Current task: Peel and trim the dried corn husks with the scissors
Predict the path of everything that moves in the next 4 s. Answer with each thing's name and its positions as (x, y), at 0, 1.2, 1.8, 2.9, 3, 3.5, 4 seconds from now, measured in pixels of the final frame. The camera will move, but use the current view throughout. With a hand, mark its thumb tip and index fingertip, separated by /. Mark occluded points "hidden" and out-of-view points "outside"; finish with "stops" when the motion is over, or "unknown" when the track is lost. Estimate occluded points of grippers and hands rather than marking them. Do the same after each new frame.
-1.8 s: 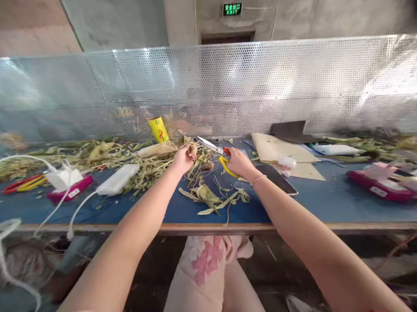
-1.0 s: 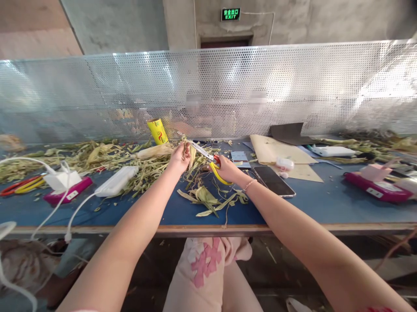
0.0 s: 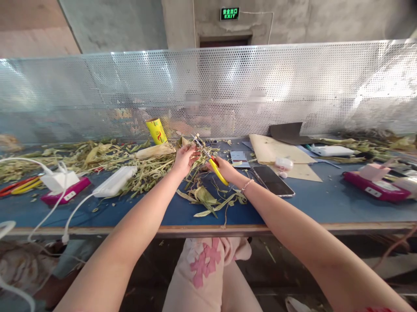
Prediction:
scissors with red and yellow handles: (210, 159) (212, 160) (213, 159) (223, 150) (220, 151) stops
small dried husk scrap: (197, 151) (198, 151) (201, 152) (204, 153) (205, 154) (209, 155) (209, 157)
left hand: (197, 144)/(195, 147) (199, 144)/(197, 148) (201, 146)/(199, 150) (204, 151)/(201, 152) (205, 152)/(202, 151) (210, 154)/(207, 155) (212, 155)/(208, 158)
right hand: (205, 166)/(214, 167) (205, 162)/(213, 168) (205, 161)/(213, 168) (211, 157)/(218, 158) (210, 159)/(216, 159) stops

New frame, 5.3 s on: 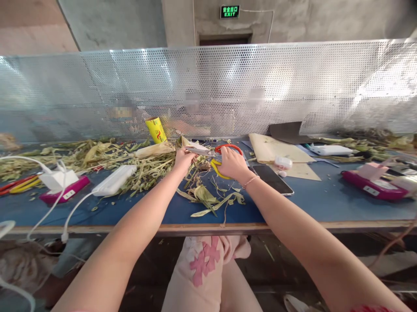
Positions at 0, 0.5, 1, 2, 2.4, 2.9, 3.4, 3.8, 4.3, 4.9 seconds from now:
scissors with red and yellow handles: (214, 154) (216, 153) (216, 152) (223, 148) (215, 153) (217, 151) (218, 150) (220, 150) (222, 149) (223, 149)
right hand: (213, 162)/(219, 154) (216, 160)/(222, 152) (219, 160)/(222, 152) (219, 153)/(226, 150) (214, 161)/(221, 153) (218, 160)/(223, 150) (224, 157)/(223, 150) (222, 156)/(224, 156) (219, 156)/(227, 155) (222, 157)/(229, 151)

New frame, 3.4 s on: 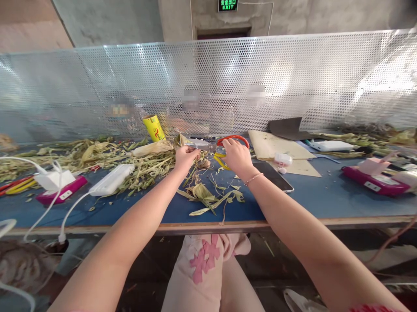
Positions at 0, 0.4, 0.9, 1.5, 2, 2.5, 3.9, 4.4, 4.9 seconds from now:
scissors with red and yellow handles: (216, 147) (218, 147) (220, 146) (222, 147) (223, 144) (222, 146) (225, 141) (221, 145) (221, 145)
small dried husk scrap: (199, 152) (197, 150) (193, 147) (198, 149) (198, 149) (199, 150) (196, 148) (192, 145) (191, 145)
left hand: (200, 150)/(197, 152) (200, 147)/(195, 150) (194, 144)/(192, 147) (198, 146)/(199, 149) (198, 147)/(200, 148) (199, 148)/(200, 149) (198, 146)/(192, 150) (193, 148)/(187, 150) (192, 149)/(187, 150)
right hand: (223, 155)/(222, 147) (220, 154)/(223, 153) (218, 154)/(226, 153) (220, 154)/(227, 149) (223, 151)/(229, 145) (224, 152)/(229, 146) (228, 150)/(232, 145) (226, 155)/(229, 148) (226, 155)/(228, 148)

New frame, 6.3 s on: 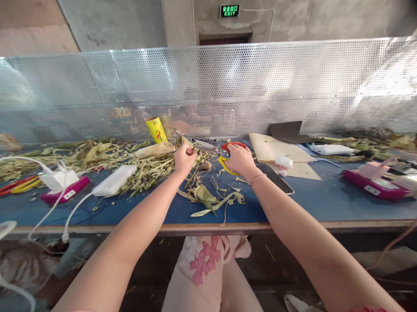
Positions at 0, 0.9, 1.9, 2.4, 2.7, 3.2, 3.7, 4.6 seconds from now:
scissors with red and yellow handles: (220, 150) (222, 150) (224, 153) (222, 166) (221, 168) (223, 172) stops
left hand: (196, 152)/(191, 153) (197, 151)/(192, 153) (201, 151)/(197, 151) (199, 153)/(195, 150) (199, 152)/(195, 149) (202, 152)/(198, 150) stops
right hand: (224, 159)/(226, 153) (230, 158)/(230, 156) (228, 158)/(231, 158) (225, 168)/(228, 164) (215, 162)/(219, 166) (210, 160)/(212, 167) (208, 167)/(210, 169) (206, 170)/(211, 173)

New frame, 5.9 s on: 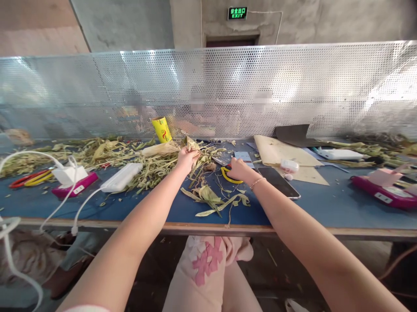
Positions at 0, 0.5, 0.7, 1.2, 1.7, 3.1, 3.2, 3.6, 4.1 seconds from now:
left hand: (199, 152)/(193, 149) (195, 148)/(185, 146) (193, 148)/(183, 146) (190, 147)/(184, 148) (191, 152)/(185, 150) (148, 170)/(144, 168) (145, 164)/(142, 163) (143, 172)/(139, 173) (143, 181)/(145, 172)
right hand: (230, 174)/(231, 165) (229, 165)/(233, 160) (223, 166)/(228, 161) (219, 168)/(223, 160) (225, 171)/(228, 166) (224, 173)/(226, 169) stops

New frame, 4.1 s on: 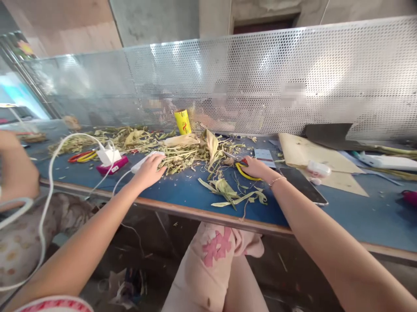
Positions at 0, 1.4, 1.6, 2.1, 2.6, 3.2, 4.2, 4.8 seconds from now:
scissors with red and yellow handles: (240, 163) (252, 157) (258, 162) stops
large pale dried corn husk: (182, 140) (197, 126) (223, 124) (224, 137) (229, 132) (234, 133) (232, 133) (217, 138)
left hand: (166, 166)/(167, 159) (186, 123)/(187, 122) (215, 112)/(218, 110) (217, 127)/(223, 125) (236, 147)/(232, 141) (226, 147)/(228, 144) (225, 140)/(227, 141) (214, 137)/(216, 140)
right hand: (241, 167)/(244, 164) (236, 159)/(232, 158) (230, 154)/(233, 143) (226, 154)/(232, 137) (229, 153)/(243, 133) (236, 145)/(240, 141) (225, 158)/(226, 156) (224, 163)/(220, 166)

